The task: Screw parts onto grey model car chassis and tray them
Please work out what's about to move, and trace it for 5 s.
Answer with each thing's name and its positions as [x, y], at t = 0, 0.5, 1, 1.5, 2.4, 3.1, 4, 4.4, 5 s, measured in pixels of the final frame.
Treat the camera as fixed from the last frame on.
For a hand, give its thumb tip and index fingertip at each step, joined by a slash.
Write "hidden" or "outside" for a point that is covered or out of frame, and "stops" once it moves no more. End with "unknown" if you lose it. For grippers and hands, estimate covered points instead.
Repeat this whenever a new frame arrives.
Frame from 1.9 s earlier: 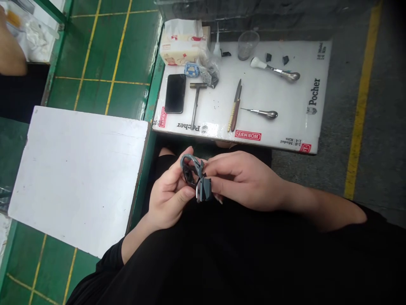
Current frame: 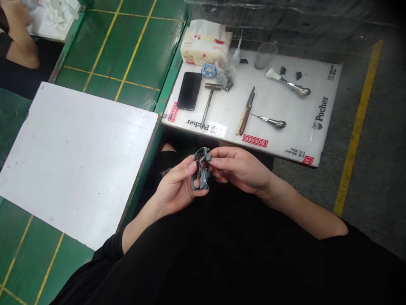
grey model car body: [202, 169] [202, 169] [203, 170] [202, 171] [201, 175] [205, 176] [209, 166] [207, 168] [209, 174]
left hand: [201, 164]/[202, 160] [200, 163]/[203, 159] [202, 165]/[204, 160] [202, 167]/[204, 161] [203, 171]/[200, 162] [207, 173]/[205, 164] [215, 173]/[204, 158] [211, 171]/[202, 158] [210, 169]/[203, 160]
right hand: [205, 165]/[206, 165] [204, 170]/[205, 165] [205, 165]/[205, 165] [204, 174]/[206, 168] [208, 179]/[206, 169] [205, 176]/[208, 159] [210, 177]/[218, 170] [211, 176]/[213, 172] [213, 170]/[213, 169]

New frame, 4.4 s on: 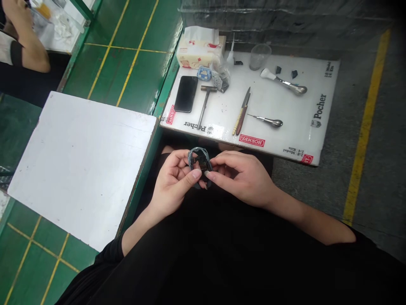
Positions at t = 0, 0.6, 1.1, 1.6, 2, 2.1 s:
grey model car body: [200, 168] [201, 174] stops
left hand: [203, 170]/[195, 158] [200, 168]/[196, 160] [204, 169]/[201, 162] stops
right hand: [203, 175]/[206, 172] [203, 169]/[206, 169] [204, 172]/[208, 168] [212, 157]/[220, 173] [202, 174]/[211, 168] [203, 171]/[211, 166]

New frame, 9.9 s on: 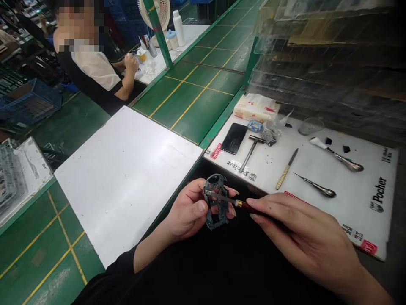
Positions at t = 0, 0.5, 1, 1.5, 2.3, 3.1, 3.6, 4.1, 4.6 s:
grey model car body: [216, 202] [206, 198] [196, 199] [192, 200] [195, 206] [198, 207] [201, 207] [185, 206] [185, 212]
small file with red-brown handle: [239, 203] [232, 201] [223, 204] [217, 205] [221, 212] [226, 213] [227, 216] [224, 207] [217, 216]
left hand: [208, 203]/[216, 197] [199, 202]/[212, 180] [188, 210]/[199, 178] [185, 209]/[198, 190] [188, 217]/[199, 192] unknown
right hand: [261, 212]/[246, 203] [252, 210]/[236, 202] [241, 210]/[219, 202] [232, 211]/[213, 205] [233, 219]/[216, 211] [241, 223]/[223, 214] [242, 223]/[226, 214] [245, 220]/[225, 207] [242, 236]/[220, 222]

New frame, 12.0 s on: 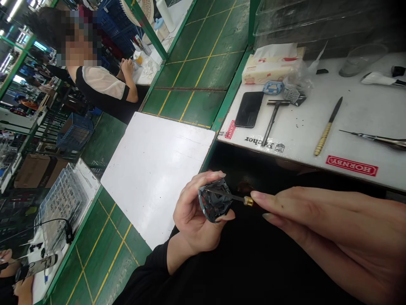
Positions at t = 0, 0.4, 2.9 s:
right hand: [275, 216]/[246, 206] [279, 217]/[247, 203] [280, 211]/[253, 201]

